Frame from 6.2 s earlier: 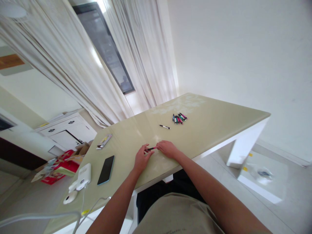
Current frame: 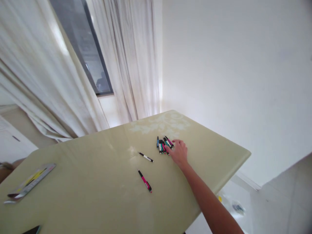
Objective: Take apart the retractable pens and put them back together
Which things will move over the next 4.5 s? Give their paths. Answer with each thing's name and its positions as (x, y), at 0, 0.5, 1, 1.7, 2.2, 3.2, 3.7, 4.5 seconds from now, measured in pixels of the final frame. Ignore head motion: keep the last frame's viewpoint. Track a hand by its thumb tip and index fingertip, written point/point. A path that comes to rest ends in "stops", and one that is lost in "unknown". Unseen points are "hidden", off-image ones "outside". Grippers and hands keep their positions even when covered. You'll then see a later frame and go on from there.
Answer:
pink and black pen: (145, 181) (145, 181) (140, 164) (99, 181) (62, 196) (62, 187) (64, 190) (64, 190)
white and black pen: (146, 157) (146, 157) (142, 157) (121, 180) (104, 181) (63, 183) stops
bunch of colored pens: (165, 146) (163, 145) (162, 141) (158, 156) (157, 157) (71, 193) (88, 190) (92, 183)
right hand: (167, 146)/(172, 143) (162, 146)/(165, 139) (158, 142)/(164, 136) (157, 159)/(159, 148) (155, 160)/(156, 151) (77, 192)/(68, 193) (87, 193)/(87, 190) (95, 185)/(104, 166)

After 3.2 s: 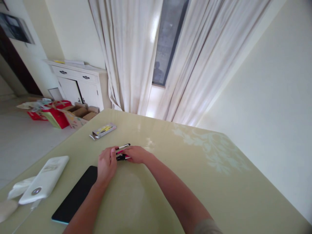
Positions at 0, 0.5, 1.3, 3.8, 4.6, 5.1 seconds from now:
bunch of colored pens: (123, 157) (133, 164) (136, 159) (147, 178) (129, 157) (131, 153)
left hand: (116, 150)/(119, 148) (130, 166)/(133, 155) (126, 164)/(128, 164) unknown
right hand: (127, 160)/(122, 156) (132, 166)/(131, 162) (142, 166)/(150, 154) (143, 187)/(146, 164) (161, 161)/(159, 158) (157, 163)/(156, 159)

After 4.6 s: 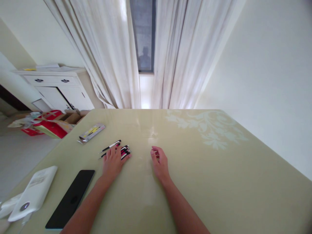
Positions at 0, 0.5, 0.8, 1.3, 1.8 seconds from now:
bunch of colored pens: (123, 153) (123, 149) (138, 158) (136, 163) (133, 162)
left hand: (129, 153)/(122, 147) (129, 151)/(122, 147) (140, 160)/(138, 155) (138, 171)/(140, 159) (131, 165)/(128, 158)
right hand: (153, 151)/(152, 148) (150, 153)/(149, 149) (150, 153)/(149, 149) (151, 152)/(150, 149) (139, 163)/(138, 159)

